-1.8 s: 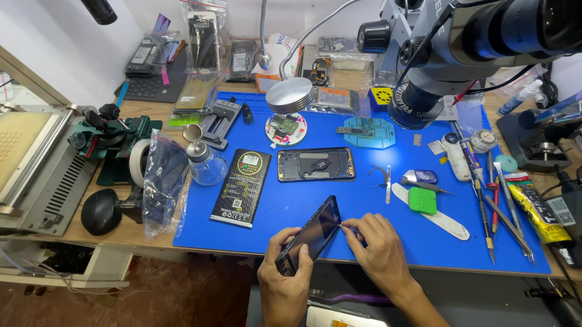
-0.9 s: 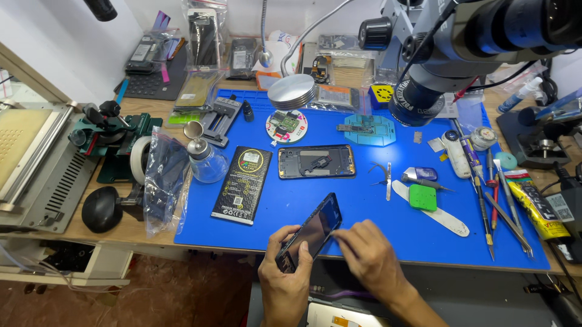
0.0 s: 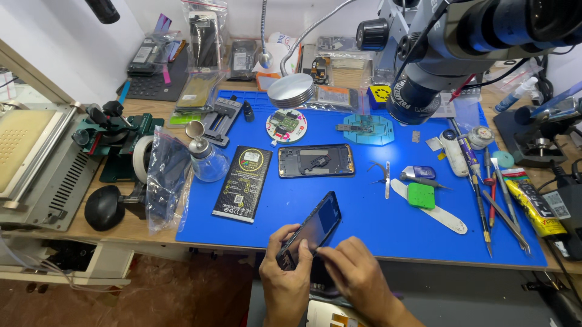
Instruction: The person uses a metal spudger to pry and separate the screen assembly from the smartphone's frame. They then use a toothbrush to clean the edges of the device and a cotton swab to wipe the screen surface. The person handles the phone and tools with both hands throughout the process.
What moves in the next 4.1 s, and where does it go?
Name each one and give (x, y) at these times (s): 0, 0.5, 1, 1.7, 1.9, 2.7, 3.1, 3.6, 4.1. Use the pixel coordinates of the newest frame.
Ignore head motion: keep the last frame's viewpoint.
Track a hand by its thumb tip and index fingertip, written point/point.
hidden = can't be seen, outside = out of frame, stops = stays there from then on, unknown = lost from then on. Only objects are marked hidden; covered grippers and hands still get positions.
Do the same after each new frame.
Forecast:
black smartphone frame with grey plate: (310, 231) (309, 228) (309, 226) (305, 214) (309, 225) (302, 217) stops
white cotton swab: hidden hidden (336, 227) (357, 234) (359, 234) (327, 225) (323, 241) (323, 242) (322, 251)
left hand: (304, 244)/(300, 226) (301, 242)/(295, 225) (301, 238)/(297, 221) (292, 231)/(283, 215) (311, 242)/(309, 217) (302, 224)/(298, 219) (301, 225)/(297, 222) (304, 228)/(300, 224) (303, 228)/(298, 228)
right hand: (324, 258)/(321, 248) (324, 255)/(318, 241) (337, 232)/(336, 225) (358, 236)/(350, 238) (361, 234)/(355, 238) (324, 227)/(322, 225) (321, 242)/(323, 243) (322, 245)/(325, 244) (324, 253)/(331, 258)

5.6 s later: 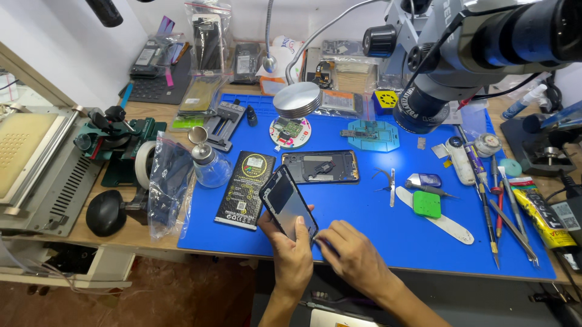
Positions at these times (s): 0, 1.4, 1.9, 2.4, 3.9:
white cotton swab: (317, 240) (313, 243) (355, 235) (317, 242) (317, 265)
left hand: (300, 218)/(282, 206) (296, 220)/(277, 213) (288, 215)/(276, 188) (299, 217)/(276, 197) (265, 210)/(310, 195)
right hand: (318, 241)/(319, 241) (316, 245)/(317, 245) (348, 236)/(342, 231) (316, 244)/(320, 243) (321, 271)/(322, 265)

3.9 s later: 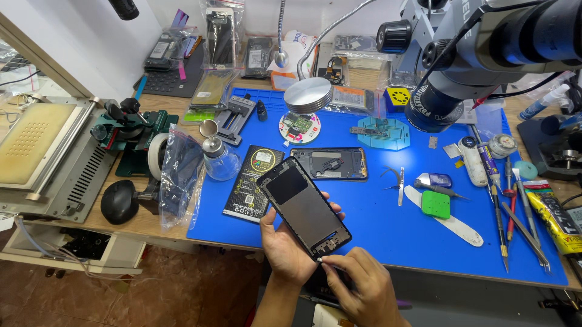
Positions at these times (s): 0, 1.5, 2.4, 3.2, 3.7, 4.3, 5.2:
black smartphone frame with grey plate: (304, 208) (317, 214) (318, 211) (331, 300) (311, 234) (314, 232) (319, 233)
white cotton swab: (323, 261) (314, 246) (385, 235) (391, 217) stops
metal spudger: (338, 305) (338, 305) (338, 305) (338, 305) (338, 305) (335, 313) (386, 290)
left hand: (273, 204)/(318, 192) (291, 219)/(339, 208) (294, 202)/(327, 195) (291, 248)/(332, 244) (294, 199)/(294, 174) (288, 191)/(306, 181) (297, 195)/(312, 182)
right hand: (326, 267)/(327, 261) (320, 255)/(318, 252) (383, 234)/(376, 219) (344, 317)/(340, 262) (374, 245)/(368, 230) (354, 313)/(362, 312) (376, 286)/(370, 271)

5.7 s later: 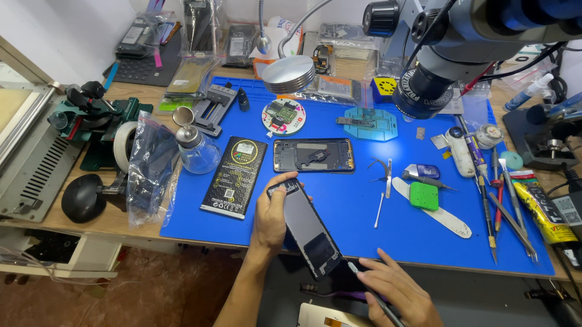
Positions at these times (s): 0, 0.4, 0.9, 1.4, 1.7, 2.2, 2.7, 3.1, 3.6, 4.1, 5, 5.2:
metal spudger: (375, 293) (372, 295) (362, 281) (350, 260) (348, 256) (339, 239) (338, 225) (348, 199) (365, 215) (366, 197) (355, 193) (371, 222)
right hand: (366, 293)/(359, 277) (363, 293)/(355, 284) (346, 269)/(342, 260) (330, 248)/(327, 233) (330, 243)/(326, 229) (323, 227)/(318, 212) (313, 213)/(318, 204) (313, 192)/(321, 190) (330, 214)/(338, 215) (327, 192)/(331, 191) (318, 191)/(318, 191) (333, 220)/(337, 223)

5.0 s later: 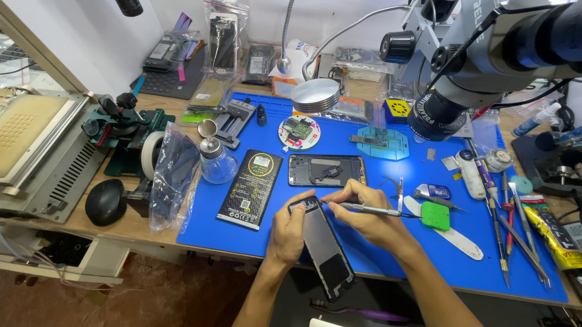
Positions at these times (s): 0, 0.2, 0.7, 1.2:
metal spudger: (368, 209) (384, 238) (398, 239) (369, 209)
right hand: (331, 206)/(331, 206) (345, 235)/(349, 238) (357, 232)/(359, 228) (331, 203)/(332, 200)

